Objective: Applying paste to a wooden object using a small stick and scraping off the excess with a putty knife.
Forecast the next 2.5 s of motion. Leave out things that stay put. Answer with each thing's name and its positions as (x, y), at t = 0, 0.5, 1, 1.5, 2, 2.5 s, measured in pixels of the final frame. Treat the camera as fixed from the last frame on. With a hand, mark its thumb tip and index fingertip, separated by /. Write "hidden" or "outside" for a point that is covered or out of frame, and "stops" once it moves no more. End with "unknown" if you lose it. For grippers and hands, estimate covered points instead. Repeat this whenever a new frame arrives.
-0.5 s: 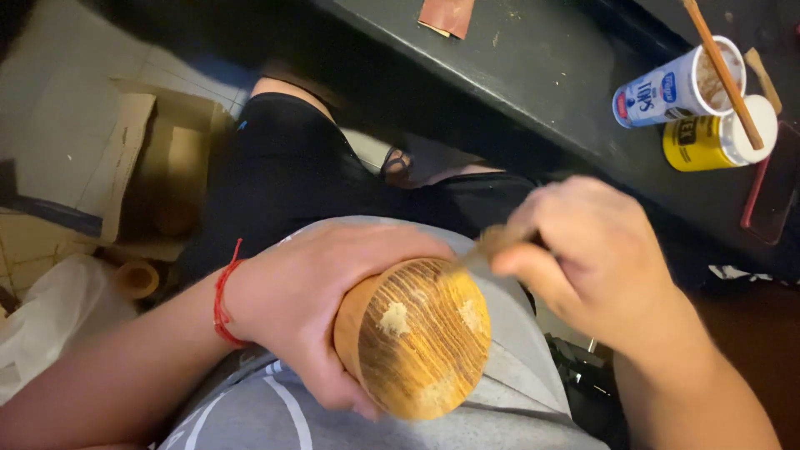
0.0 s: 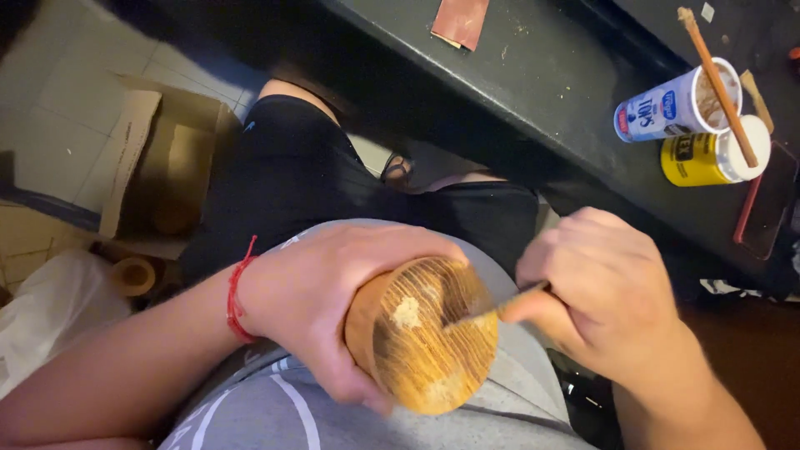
round wooden cup: (422, 335) (424, 351) (422, 330) (424, 324) (423, 338) (426, 335)
metal putty knife: (498, 305) (494, 294) (528, 380) (516, 372) (481, 209) (615, 219)
left hand: (389, 413)/(469, 283) (387, 431)/(471, 290) (382, 407)/(464, 270) (389, 401)/(464, 266) (397, 415)/(464, 273) (397, 415)/(470, 274)
right hand: (502, 318)/(532, 291) (499, 303)/(529, 285) (541, 374)/(547, 345) (527, 384)/(534, 356) (485, 226)/(518, 232) (605, 253)/(573, 275)

